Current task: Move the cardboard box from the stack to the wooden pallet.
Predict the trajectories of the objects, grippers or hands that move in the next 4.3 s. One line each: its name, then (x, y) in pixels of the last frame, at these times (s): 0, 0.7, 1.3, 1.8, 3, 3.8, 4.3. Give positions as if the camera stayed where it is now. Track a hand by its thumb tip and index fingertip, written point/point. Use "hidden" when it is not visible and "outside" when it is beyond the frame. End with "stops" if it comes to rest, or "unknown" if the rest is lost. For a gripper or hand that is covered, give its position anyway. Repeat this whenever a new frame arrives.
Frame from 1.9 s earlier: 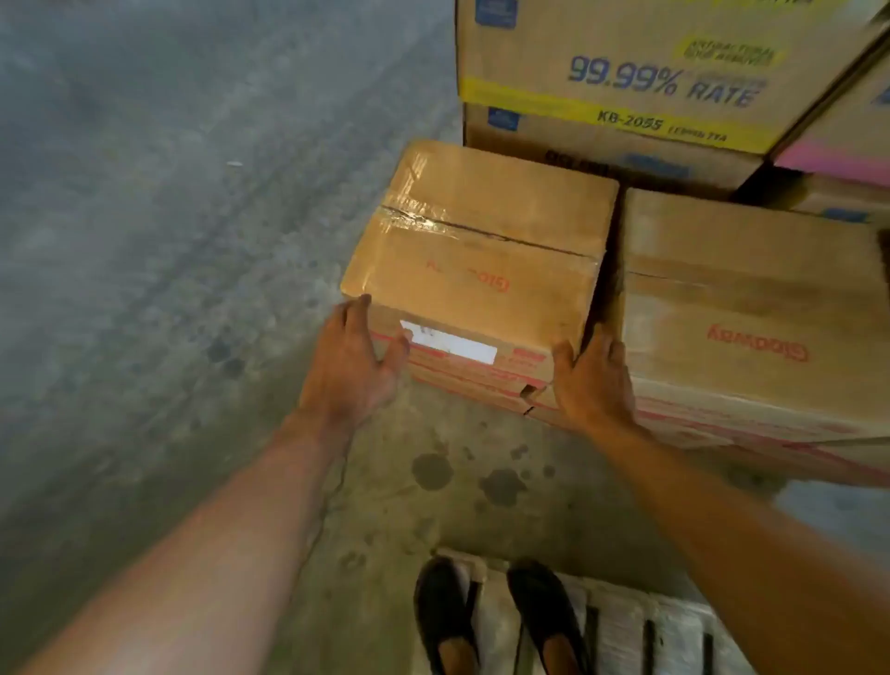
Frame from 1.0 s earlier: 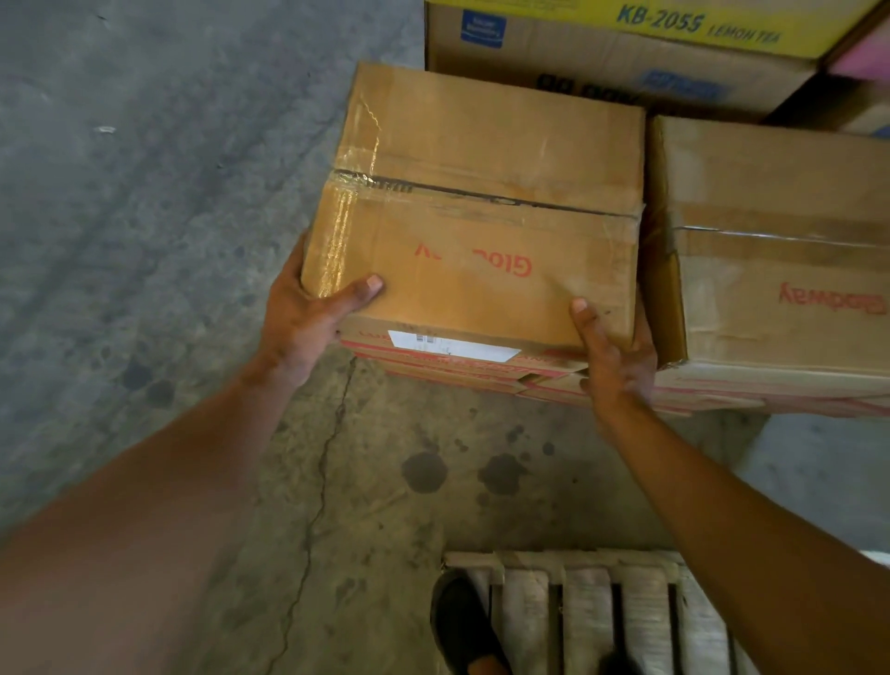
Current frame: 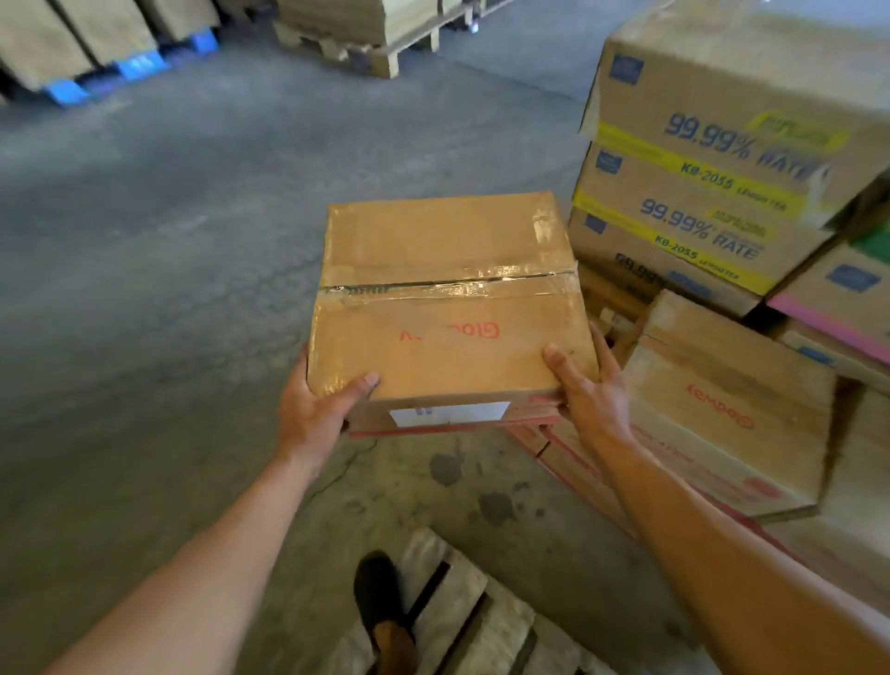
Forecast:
Glodway cardboard box with white label: (448, 306) outside outside outside outside outside outside
left hand: (379, 378)/(345, 349) outside outside outside outside outside outside
right hand: (543, 351)/(582, 324) outside outside outside outside outside outside

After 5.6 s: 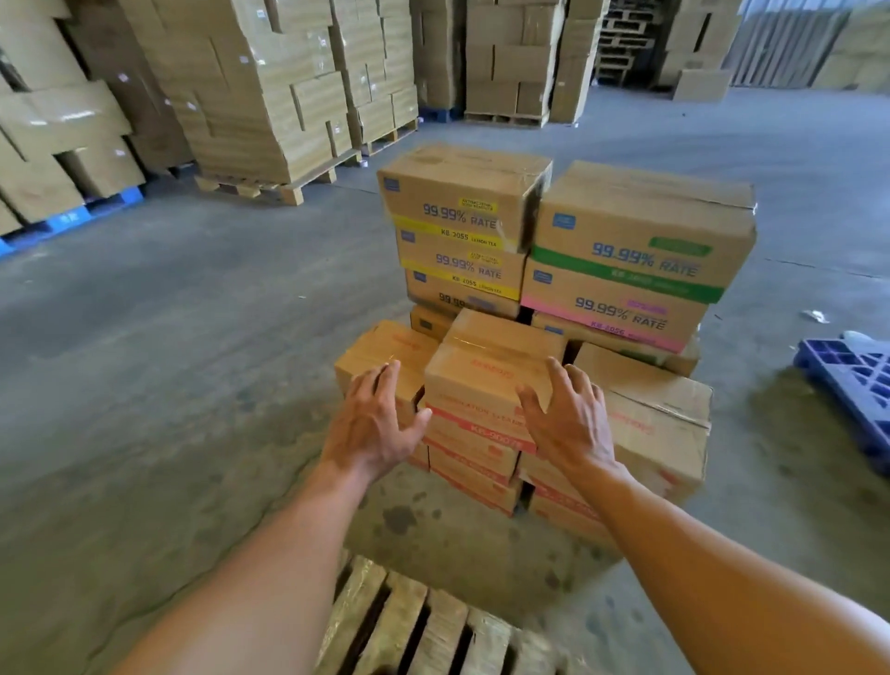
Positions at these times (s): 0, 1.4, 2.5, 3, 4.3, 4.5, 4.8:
Glodway cardboard box with brown tape: (494, 369) (491, 354) (470, 351) (431, 337) outside outside outside
left hand: (430, 409)/(390, 364) (451, 372)/(435, 352) (426, 370)/(418, 353) (396, 378)/(372, 373) outside outside outside
right hand: (523, 384)/(552, 354) (507, 390)/(545, 398) (508, 371)/(530, 378) (493, 352)/(510, 347) outside outside outside

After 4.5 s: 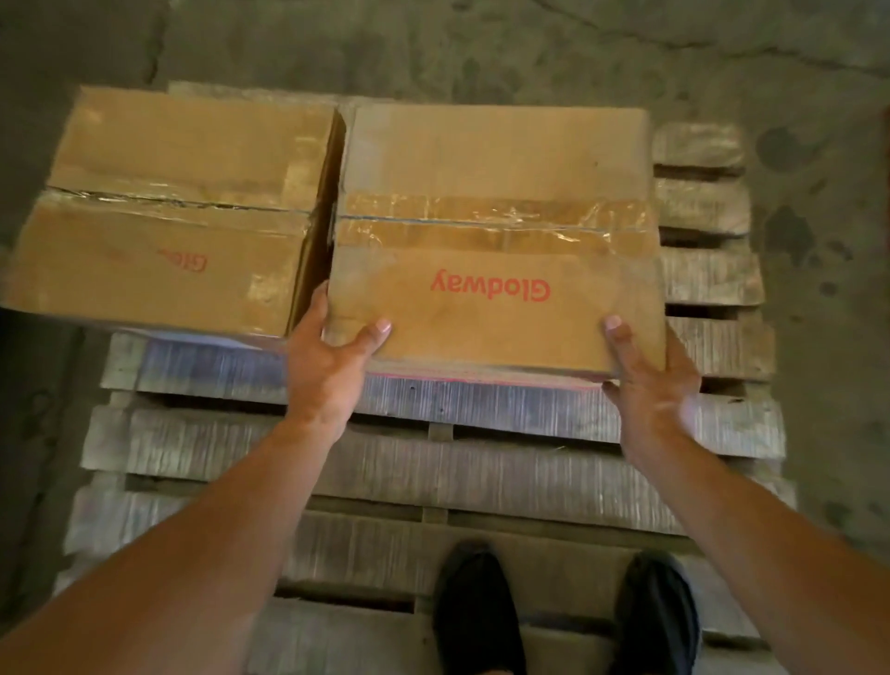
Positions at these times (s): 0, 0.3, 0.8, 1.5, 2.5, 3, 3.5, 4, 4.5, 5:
Glodway cardboard box with brown tape: (496, 239) (474, 245) (467, 239) (461, 226) hidden hidden hidden hidden (461, 294) (461, 294)
left hand: (388, 327)/(361, 290) (381, 314)/(318, 295) (369, 307)/(285, 326) (361, 299)/(279, 303) unknown
right hand: (607, 309)/(635, 307) (571, 316)/(600, 311) (566, 306)/(595, 300) (563, 293)/(591, 288) unknown

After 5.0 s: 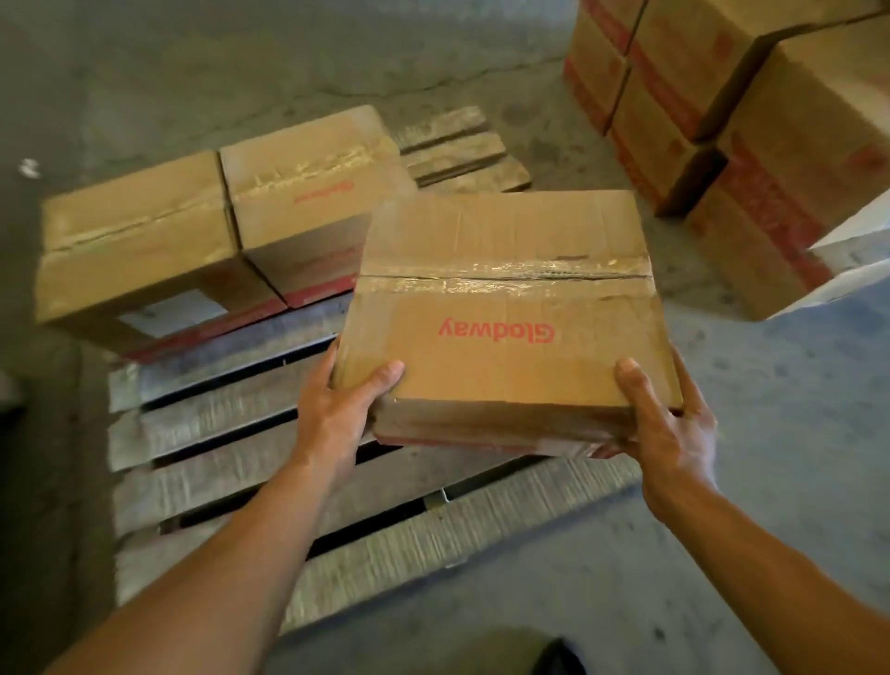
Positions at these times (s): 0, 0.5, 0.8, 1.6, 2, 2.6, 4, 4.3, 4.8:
Glodway cardboard box with torn corner: (503, 317) (187, 419) (147, 399) (175, 375) (152, 382) stops
Glodway cardboard box with clear tape: (814, 139) (814, 139) (814, 139) (814, 139) (814, 139) (814, 139) outside outside (812, 161)
left hand: (404, 363)/(373, 336) (63, 514)/(50, 491) (33, 487)/(6, 472) (67, 468)/(49, 454) (170, 377)/(144, 355) (695, 179)/(654, 158) (831, 68)/(766, 67) (810, 114)/(782, 122) (713, 181)/(691, 176)
right hand: (626, 359)/(667, 335) (244, 435)/(279, 399) (189, 406)/(224, 376) (215, 391)/(266, 367) (329, 347)/(380, 327) outside outside outside outside

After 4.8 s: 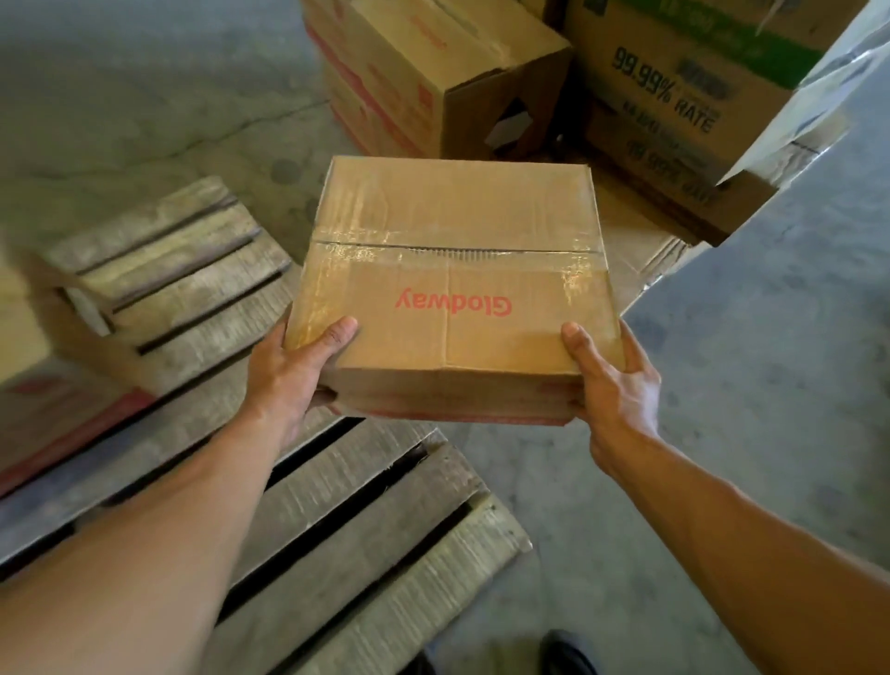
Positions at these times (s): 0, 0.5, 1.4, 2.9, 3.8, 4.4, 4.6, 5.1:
Glodway cardboard box with clear tape: (456, 281) (148, 508) outside (41, 506) stops
creased upside-down cardboard box: (545, 268) (545, 268) (545, 268) (545, 268) (570, 240) (545, 252) (529, 249) (481, 318)
left hand: (358, 320)/(337, 312) outside outside (374, 269)/(361, 263) (514, 220)/(480, 213) (487, 229)/(471, 224) (463, 250)/(441, 242) (394, 389)/(356, 355)
right hand: (568, 316)/(614, 309) (277, 497)/(311, 453) (53, 547)/(106, 496) (530, 294)/(556, 304) (589, 280)/(618, 345) (587, 290)/(618, 309) (598, 286)/(626, 297) (572, 378)/(612, 369)

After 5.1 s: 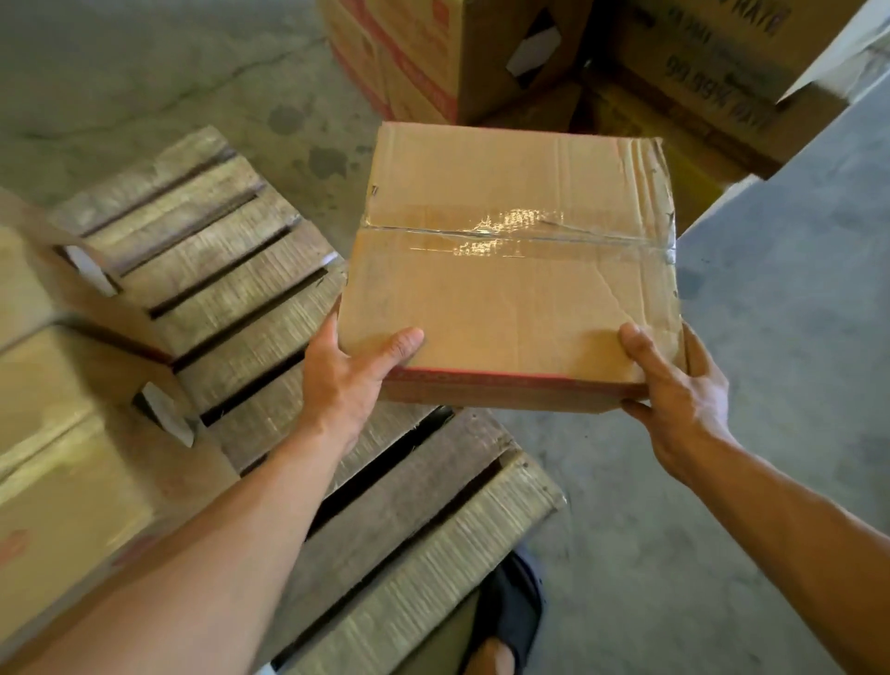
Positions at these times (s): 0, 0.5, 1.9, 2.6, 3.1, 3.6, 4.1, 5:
creased upside-down cardboard box: (515, 262) (505, 498) outside outside outside outside hidden hidden
left hand: (427, 336)/(382, 302) outside outside outside outside unknown
right hand: (629, 320)/(669, 311) outside/(703, 612) outside outside outside outside/(454, 572) outside outside/(510, 9)

